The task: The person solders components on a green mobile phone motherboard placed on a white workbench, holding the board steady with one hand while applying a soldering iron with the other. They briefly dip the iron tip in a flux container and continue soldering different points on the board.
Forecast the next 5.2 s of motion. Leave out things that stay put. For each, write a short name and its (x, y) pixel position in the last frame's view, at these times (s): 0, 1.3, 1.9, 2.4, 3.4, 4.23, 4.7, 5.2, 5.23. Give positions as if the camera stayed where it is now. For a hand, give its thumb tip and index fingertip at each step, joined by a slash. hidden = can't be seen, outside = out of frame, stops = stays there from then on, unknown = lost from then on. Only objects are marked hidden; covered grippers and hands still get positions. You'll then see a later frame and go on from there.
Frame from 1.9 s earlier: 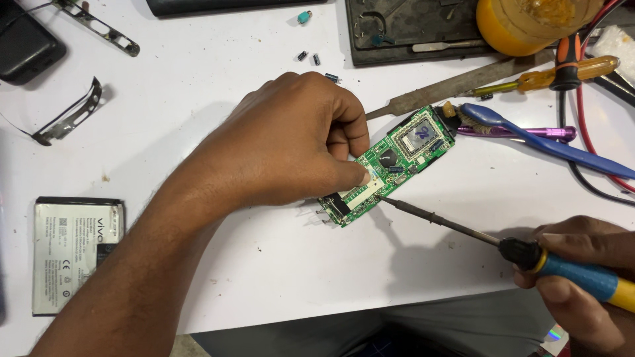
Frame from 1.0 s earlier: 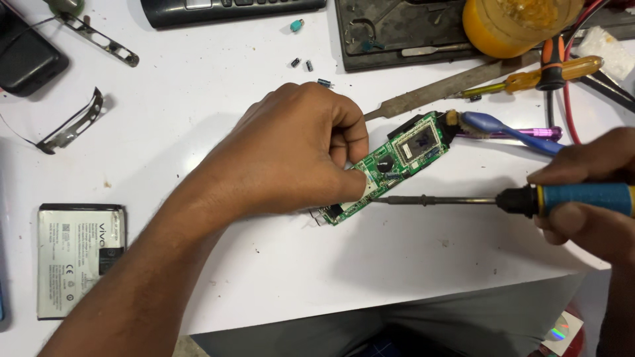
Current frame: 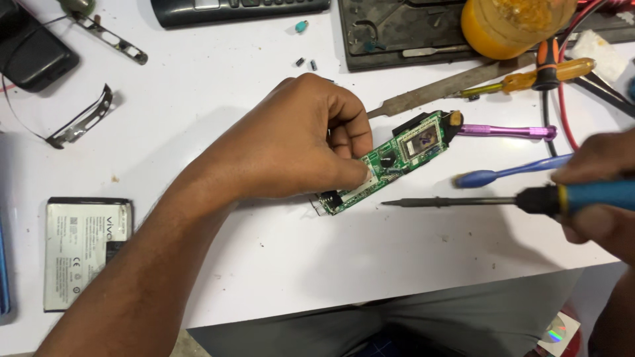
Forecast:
soldering iron with blue and yellow handle: (552, 200) (523, 241) (537, 237) (538, 221) (560, 240) (552, 176) (573, 147) (567, 143) (568, 141)
left hand: (355, 177)/(355, 161) (339, 169)/(343, 156) (341, 168)/(339, 154) (339, 162)/(337, 145) (348, 190)/(351, 174) (357, 145)/(357, 126) (364, 137)/(358, 119) (358, 133)/(355, 113) (358, 133)/(355, 113)
right hand: (556, 213)/(541, 175) (532, 251)/(548, 220) (550, 254)/(561, 223) (558, 232)/(566, 199) (559, 253)/(550, 231) (584, 177)/(586, 178) (614, 159)/(602, 149) (610, 147)/(596, 146) (610, 146)/(595, 144)

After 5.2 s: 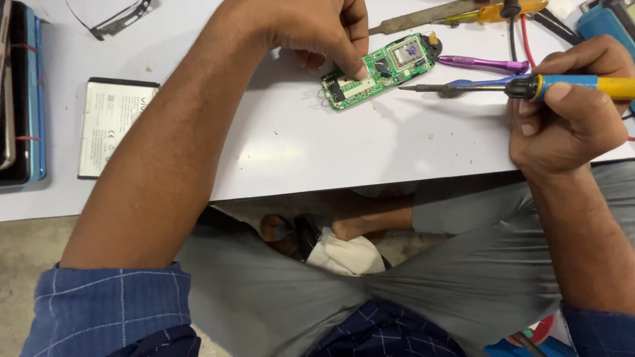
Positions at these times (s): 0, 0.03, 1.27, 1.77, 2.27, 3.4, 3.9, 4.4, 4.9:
soldering iron with blue and yellow handle: (531, 87) (532, 86) hidden hidden (514, 40) (464, 100) (477, 103) (494, 108) (516, 113)
right hand: (565, 86)/(554, 88) (564, 85)/(554, 87) (597, 13)/(544, 82) unknown

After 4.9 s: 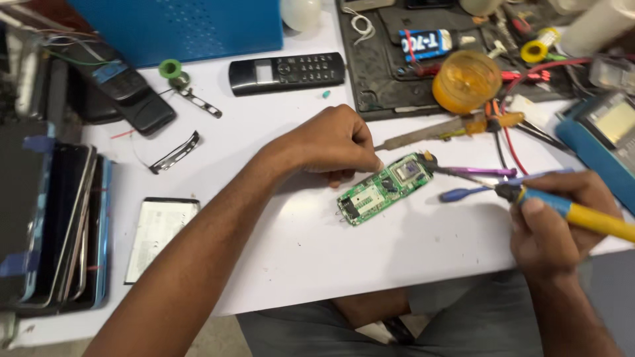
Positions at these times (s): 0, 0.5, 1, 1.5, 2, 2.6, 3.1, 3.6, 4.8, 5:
soldering iron with blue and yellow handle: (516, 193) (536, 193) (528, 187) (517, 211) (518, 282) (543, 309) (547, 303) (555, 306) (546, 299) (545, 296)
left hand: (371, 168)/(359, 169) (383, 168)/(368, 171) (382, 160)/(370, 161) (360, 188)/(353, 173) (359, 207)/(352, 191) (361, 208)/(356, 199) (360, 206)/(359, 199) stops
right hand: (538, 203)/(534, 196) (566, 200)/(552, 198) (560, 192)/(547, 186) (541, 229)/(541, 199) (525, 290)/(541, 258) (546, 317)/(553, 275) (565, 327)/(559, 280) (571, 315)/(560, 284) (559, 323)/(565, 270) (558, 323)/(557, 270)

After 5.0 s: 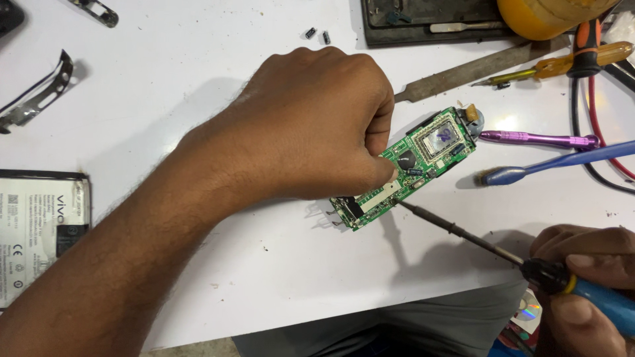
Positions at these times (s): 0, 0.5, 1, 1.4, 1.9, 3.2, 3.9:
soldering iron with blue and yellow handle: (556, 279) (554, 279) (551, 278) (547, 277) (546, 277) (543, 211) (554, 205)
green phone motherboard: (404, 170) (402, 170) (401, 169) (399, 170) (398, 171) (390, 138) (394, 133)
left hand: (353, 171)/(355, 163) (354, 174)/(355, 165) (356, 175)/(355, 164) (355, 178)/(350, 168) (358, 178)/(350, 166) (362, 144)/(351, 123) (366, 137)/(357, 118)
right hand: (563, 305)/(580, 253) (565, 305)/(584, 250) (561, 306)/(575, 249) (560, 293)/(577, 248) (557, 298)/(571, 250) (577, 219)/(564, 202) (592, 212)/(573, 200)

